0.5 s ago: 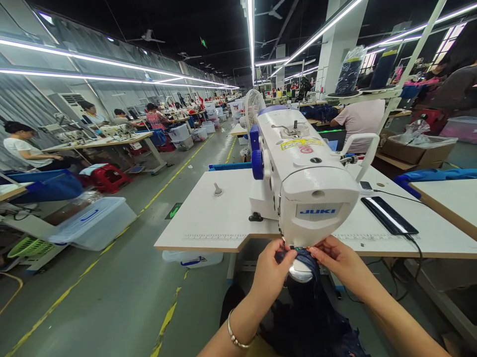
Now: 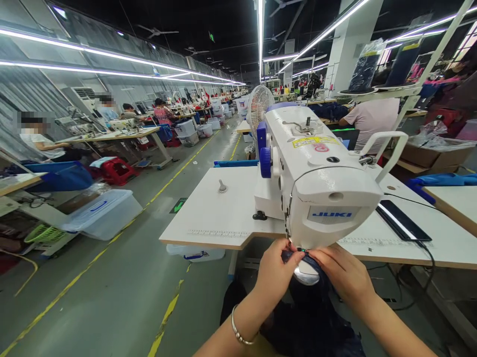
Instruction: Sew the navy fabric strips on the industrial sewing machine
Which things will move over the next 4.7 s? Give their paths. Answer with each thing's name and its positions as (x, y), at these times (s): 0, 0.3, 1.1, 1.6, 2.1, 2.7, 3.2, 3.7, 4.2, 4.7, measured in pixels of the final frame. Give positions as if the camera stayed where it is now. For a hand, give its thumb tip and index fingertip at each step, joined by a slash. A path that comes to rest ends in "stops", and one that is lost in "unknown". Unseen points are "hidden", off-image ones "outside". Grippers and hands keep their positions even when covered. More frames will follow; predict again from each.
navy fabric strips: (316, 269) (315, 267) (320, 266) (320, 266) (319, 264) (320, 265) (317, 262) (316, 265) (320, 275) (320, 341)
left hand: (301, 254)/(298, 254) (302, 251)/(298, 253) (294, 247)/(293, 238) (293, 246)/(291, 237) (295, 244)/(292, 235) (295, 247)/(293, 245) (285, 250)/(284, 252) (275, 252)/(276, 255) (284, 256)/(286, 265) outside/(312, 309)
right hand: (322, 260)/(309, 253) (321, 258)/(307, 253) (324, 249)/(319, 249) (323, 252)/(321, 250) (322, 251)/(320, 250) (323, 252)/(317, 250) (322, 253)/(318, 251) (322, 252)/(320, 250) (330, 260)/(329, 260) (355, 330)/(349, 306)

